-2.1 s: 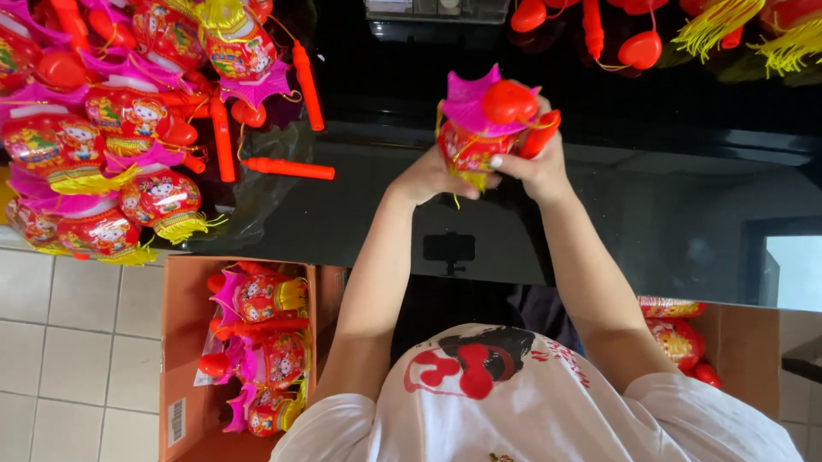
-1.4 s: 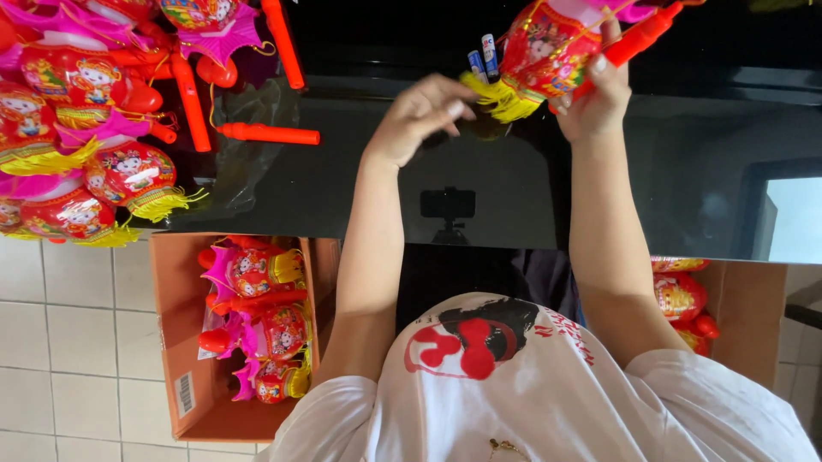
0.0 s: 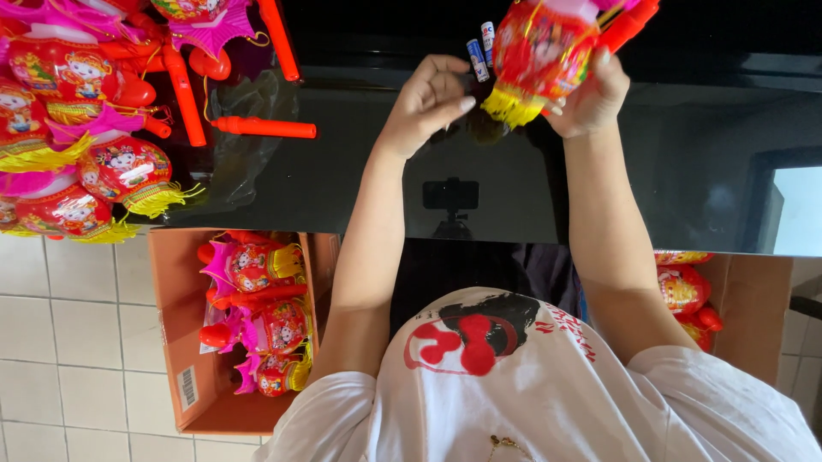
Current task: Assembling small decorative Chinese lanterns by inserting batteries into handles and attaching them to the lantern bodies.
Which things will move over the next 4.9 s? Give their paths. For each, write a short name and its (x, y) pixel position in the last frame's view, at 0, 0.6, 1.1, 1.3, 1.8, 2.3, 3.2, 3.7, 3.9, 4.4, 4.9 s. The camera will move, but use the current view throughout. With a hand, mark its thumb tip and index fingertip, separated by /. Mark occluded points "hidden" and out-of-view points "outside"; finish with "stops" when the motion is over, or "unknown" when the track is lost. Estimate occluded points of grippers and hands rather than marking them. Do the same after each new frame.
red lantern with pink roof and yellow tassel: (546, 49) (538, 63) (533, 85) (483, 87) (435, 47) (436, 48) (453, 73) (450, 64) (451, 54) (436, 118) (491, 217)
red lantern handle tube: (622, 31) (603, 67) (596, 82) (559, 63) (536, 48) (552, 52) (577, 39) (568, 43) (558, 52) (558, 126) (571, 211)
left hand: (471, 101)/(468, 72) (486, 138)/(508, 149) (449, 92)/(465, 71) (456, 133)/(478, 66) (449, 102)/(432, 39) (456, 112)/(438, 56) (443, 112)/(441, 46) (444, 112)/(435, 36) (458, 108)/(416, 30) (472, 142)/(424, 57) (469, 209)/(489, 223)
right hand: (598, 57)/(558, 28) (573, 88)/(559, 45) (567, 101)/(549, 26) (517, 105)/(506, 59) (541, 39)/(521, 19) (563, 46)/(538, 40) (596, 41)/(548, 64) (580, 47)/(541, 64) (560, 52)/(530, 43) (540, 141)/(542, 99) (562, 247)/(551, 240)

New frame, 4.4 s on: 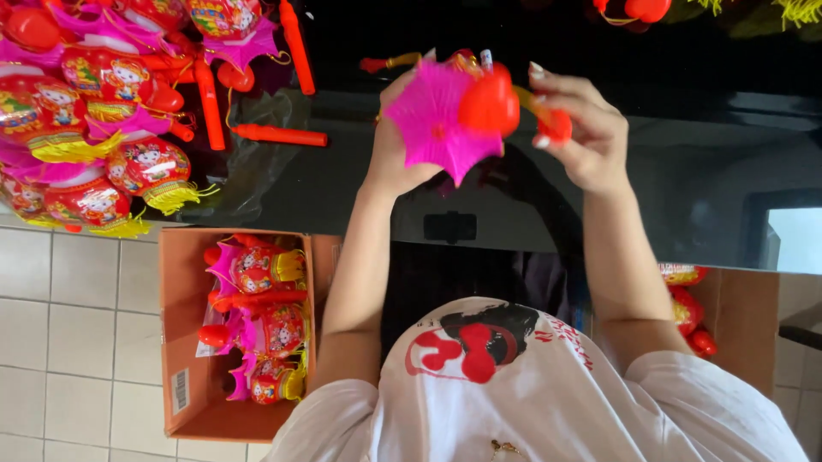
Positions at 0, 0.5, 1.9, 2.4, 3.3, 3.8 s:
red lantern with pink roof and yellow tassel: (443, 118) (490, 207) (490, 80) (499, 97) (498, 101) (490, 117)
red lantern handle tube: (552, 126) (563, 202) (529, 92) (529, 131) (548, 65) hidden
left hand: (475, 142)/(435, 63) (470, 200)/(489, 210) (493, 136)/(441, 67) (468, 131)/(471, 73) (503, 151)/(459, 80) (461, 140)/(473, 111)
right hand: (536, 139)/(539, 102) (555, 235)/(545, 229) (493, 124)/(510, 60) (531, 109)/(513, 94) (513, 120)/(523, 66) (525, 118)/(511, 74)

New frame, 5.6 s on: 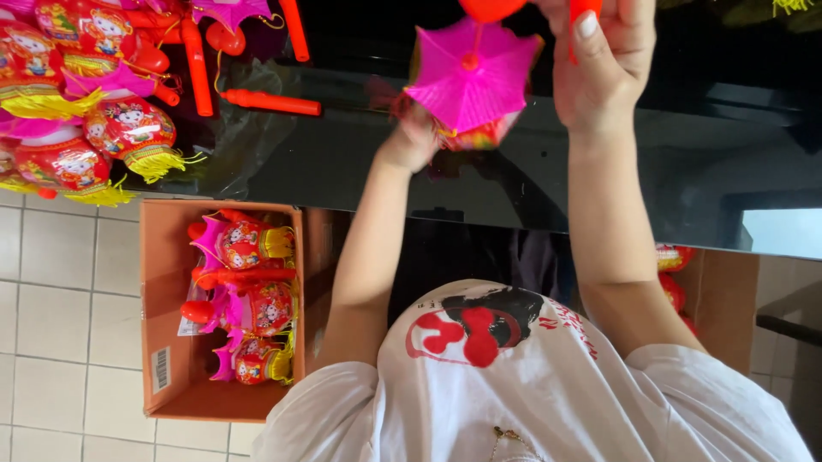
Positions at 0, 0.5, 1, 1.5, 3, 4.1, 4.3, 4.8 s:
red lantern with pink roof and yellow tassel: hidden (510, 102) (503, 90) (513, 88) (362, 74) stops
red lantern handle tube: hidden (540, 34) (560, 24) (571, 30) (509, 65) (490, 67) (485, 60) (488, 52)
left hand: (423, 129)/(464, 90) (483, 100)/(504, 93) (511, 135)/(492, 99) (496, 156)/(513, 163) (484, 53)/(486, 29) (473, 51)/(478, 32) (457, 40)/(463, 21) (446, 37)/(454, 19)

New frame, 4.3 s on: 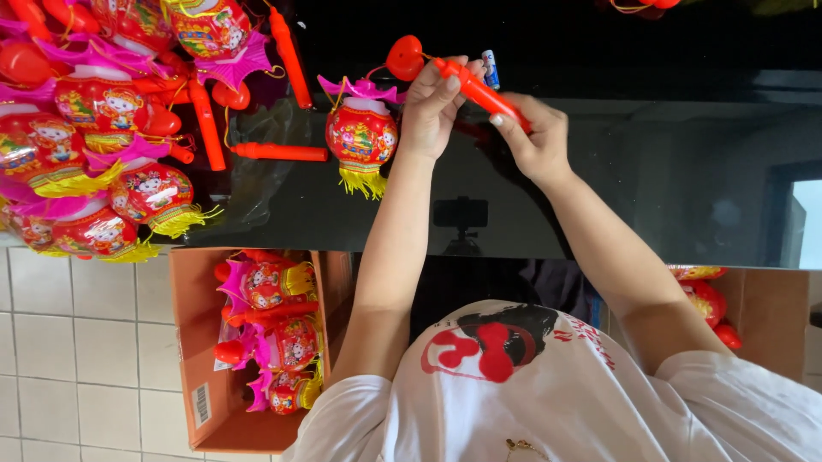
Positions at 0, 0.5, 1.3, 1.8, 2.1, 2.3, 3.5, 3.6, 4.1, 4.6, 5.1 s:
red lantern handle tube: (488, 98) (491, 89) (493, 91) (488, 85) (512, 79) (487, 69) (461, 92) stops
blue and white battery: (482, 96) (482, 96) (482, 96) (482, 96) (482, 96) (486, 93) (506, 77) (506, 71) hidden hidden hidden
blue and white battery: (491, 69) (491, 69) (491, 69) (491, 69) (491, 69) (491, 69) (491, 69) (491, 69) (491, 69) (494, 45) (501, 63)
left hand: (457, 81)/(462, 60) (445, 77)/(452, 56) (447, 73)/(454, 53) (446, 70)/(455, 51) (414, 58)/(431, 46) (451, 69)/(475, 53) (447, 71)/(446, 92) (447, 72)/(445, 92) (443, 67)/(440, 90) (444, 63)/(443, 85) (450, 65)/(446, 87)
right hand: (497, 114)/(493, 99) (511, 108)/(514, 84) (515, 105)/(509, 86) (513, 103)/(513, 82) (523, 94)/(520, 92) (498, 106)/(495, 87) (516, 76)/(512, 60) (515, 70)/(514, 48) (486, 52)/(491, 31) (497, 52)/(487, 17) (492, 73)/(494, 25)

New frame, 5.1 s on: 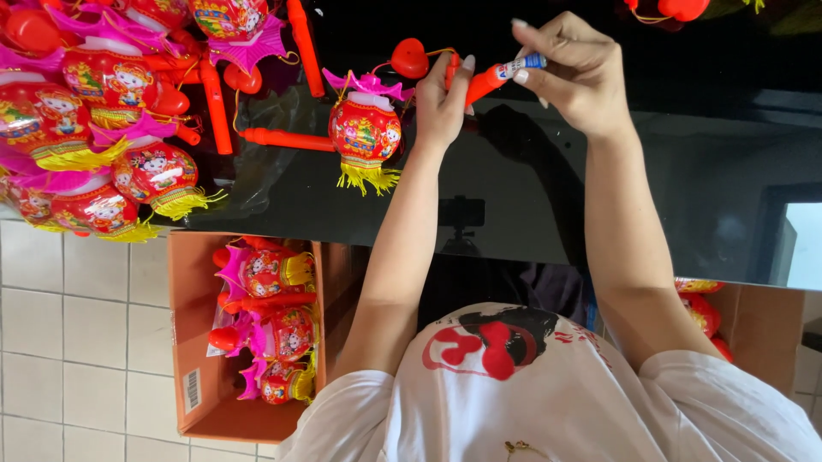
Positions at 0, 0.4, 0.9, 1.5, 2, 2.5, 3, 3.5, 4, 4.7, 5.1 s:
red lantern with pink roof and yellow tassel: (365, 130) (365, 130) (365, 130) (365, 130) (365, 130) (365, 130) (365, 130) (365, 130) (365, 130) (417, 121) (457, 138)
red lantern handle tube: (480, 86) (475, 76) (537, 77) (500, 94) (506, 94) (507, 100) (508, 115) (508, 115) (508, 128) (545, 144) (540, 129)
blue and white battery: (521, 65) (492, 59) (576, 38) hidden hidden hidden hidden hidden hidden hidden hidden
left hand: (468, 64)/(462, 86) (459, 56)/(460, 79) (468, 55)/(481, 48) (471, 63)/(474, 45) (478, 69)/(486, 49) (480, 72)/(492, 50) (481, 78)/(496, 57) (482, 90)/(498, 68) (502, 100)/(508, 75) (440, 151)/(395, 74) (434, 128)/(447, 114)
right hand: (511, 74)/(518, 27) (490, 83)/(496, 43) (529, 85)/(522, 76) (500, 109)/(510, 84) (503, 105)/(518, 90) (509, 100)/(500, 104) (513, 103)/(489, 94) (519, 100)/(488, 116) (509, 113)/(493, 118) (550, 124)/(524, 123) (550, 116)/(525, 129)

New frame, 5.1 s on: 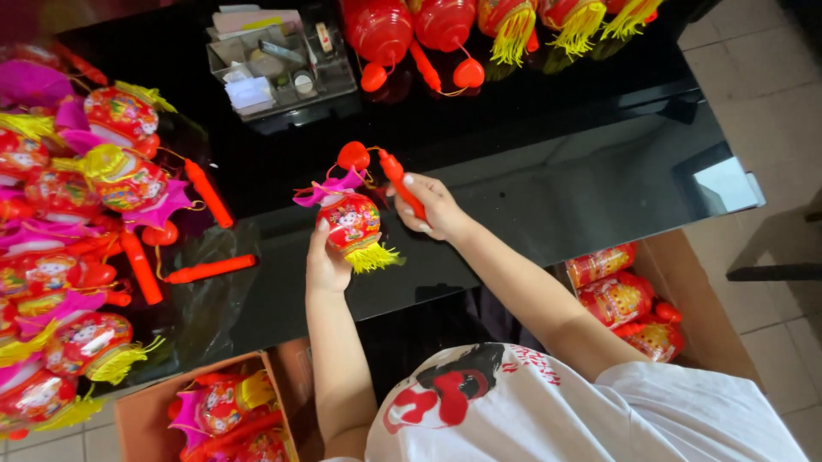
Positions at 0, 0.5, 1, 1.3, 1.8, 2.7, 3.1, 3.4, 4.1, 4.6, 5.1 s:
red lantern with pink roof and yellow tassel: (347, 218) (363, 222) (359, 220) (364, 216) (352, 195) (343, 169) (343, 171) stops
red lantern handle tube: (406, 190) (400, 192) (410, 189) (416, 189) (399, 189) (391, 166) (389, 169) (389, 170) (390, 166) (395, 164) (397, 164)
left hand: (325, 217)/(337, 204) (344, 224)/(347, 203) (337, 222)/(342, 203) (343, 217)/(351, 199) (335, 200)/(339, 179) (354, 195)/(330, 154) (358, 189)/(332, 155) (351, 193)/(332, 155) (343, 182)/(334, 153) (340, 183)/(336, 154) (336, 184)/(333, 155)
right hand: (408, 178)/(396, 194) (401, 180)/(389, 194) (411, 174)/(395, 191) (424, 167)/(395, 186) (399, 167)/(377, 181) (395, 149)/(376, 158) (376, 173)/(368, 156) (387, 156)/(375, 166) (387, 152)/(369, 154) (391, 150)/(374, 155) (393, 149)/(378, 156)

